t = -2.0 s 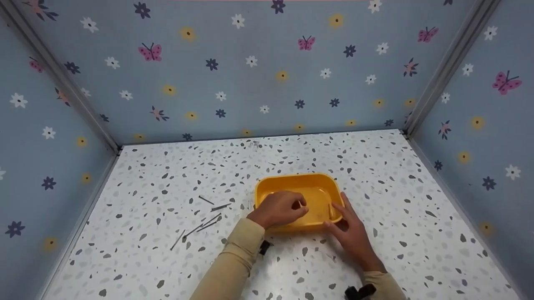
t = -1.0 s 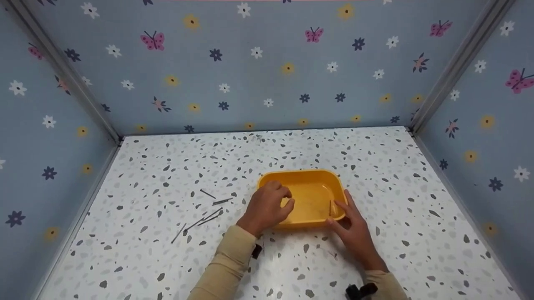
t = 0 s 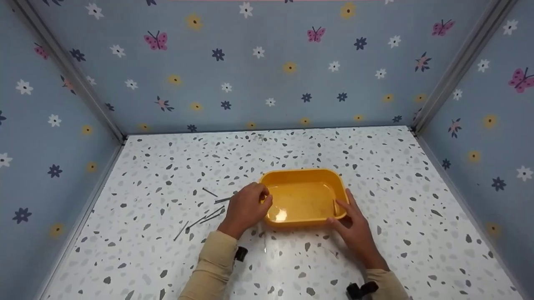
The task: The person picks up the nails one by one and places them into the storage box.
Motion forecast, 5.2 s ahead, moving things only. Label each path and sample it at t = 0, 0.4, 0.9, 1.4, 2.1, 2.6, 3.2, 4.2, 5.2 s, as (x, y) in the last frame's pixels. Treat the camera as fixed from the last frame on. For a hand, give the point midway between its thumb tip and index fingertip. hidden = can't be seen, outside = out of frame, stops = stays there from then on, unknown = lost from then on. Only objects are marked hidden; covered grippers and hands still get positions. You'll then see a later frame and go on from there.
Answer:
thin metal nail: (215, 212) (215, 212) hidden hidden hidden hidden hidden (222, 204) (226, 199)
left hand: (263, 193) (250, 195) (230, 201) (216, 206) (212, 208) (211, 209) (211, 211) (214, 205) (222, 197)

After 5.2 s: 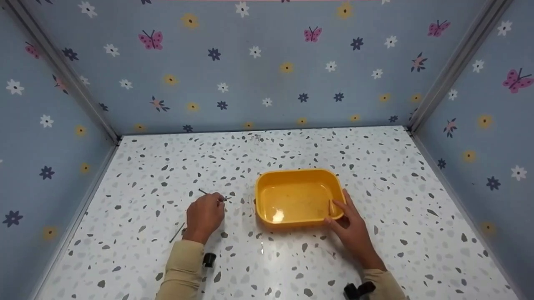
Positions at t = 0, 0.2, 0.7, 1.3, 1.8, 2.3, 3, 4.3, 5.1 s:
thin metal nail: (223, 200) (226, 198) (231, 194) (239, 192) (252, 187) (269, 186) (283, 187) (296, 185) (300, 194)
left hand: (218, 198) (220, 197) (226, 193) (236, 190) (248, 185) (264, 183) (277, 185) (288, 183) (289, 190)

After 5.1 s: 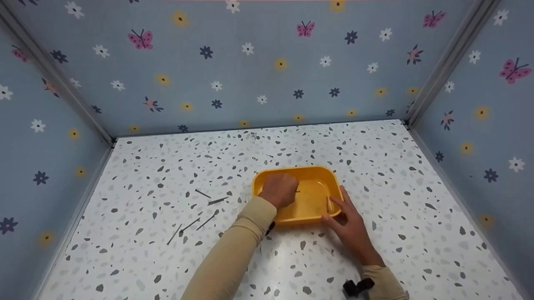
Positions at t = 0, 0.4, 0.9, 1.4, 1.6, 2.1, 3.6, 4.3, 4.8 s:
thin metal nail: (297, 192) (296, 193) (289, 210) hidden hidden hidden (279, 219) stops
left hand: (286, 188) (286, 189) (282, 191) (283, 192) (283, 192) (282, 194) (282, 194) (263, 187) (250, 185)

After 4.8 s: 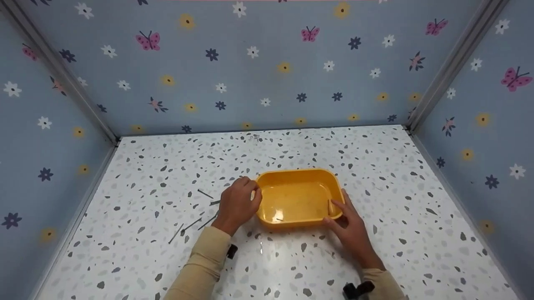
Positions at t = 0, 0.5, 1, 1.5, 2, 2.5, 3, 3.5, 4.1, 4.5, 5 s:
left hand: (253, 186) (241, 192) (232, 195) (216, 201) (202, 206) (198, 214) (193, 215) (189, 219) (188, 223) stops

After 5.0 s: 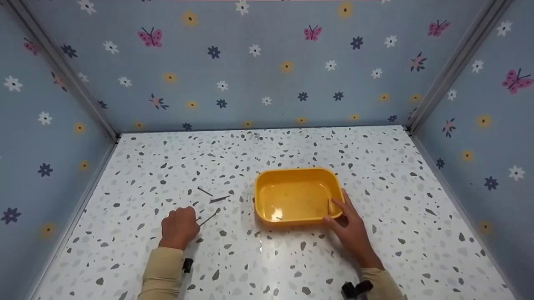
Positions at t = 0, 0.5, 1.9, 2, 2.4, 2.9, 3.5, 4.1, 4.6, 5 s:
thin metal nail: hidden hidden (200, 209) (200, 208) (202, 206) (206, 203) (210, 201) (215, 197) (222, 194) (230, 192)
left hand: (187, 220) (187, 220) (192, 208) (193, 207) (195, 206) (198, 203) (206, 201) (213, 195) (218, 188) (226, 188)

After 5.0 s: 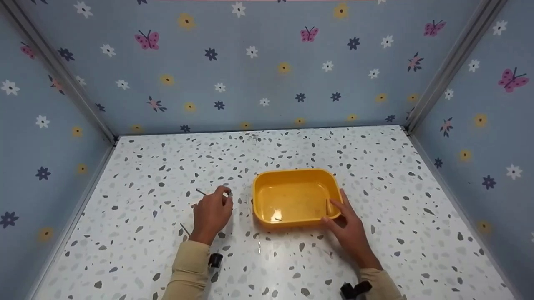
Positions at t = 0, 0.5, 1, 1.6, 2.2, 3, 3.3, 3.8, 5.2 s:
thin metal nail: (228, 194) (236, 193) (245, 192) (251, 190) (256, 188) (269, 190) (275, 191) (286, 191) hidden
left hand: (225, 190) (233, 187) (243, 186) (248, 185) (253, 182) (267, 187) (273, 188) (284, 189) (296, 193)

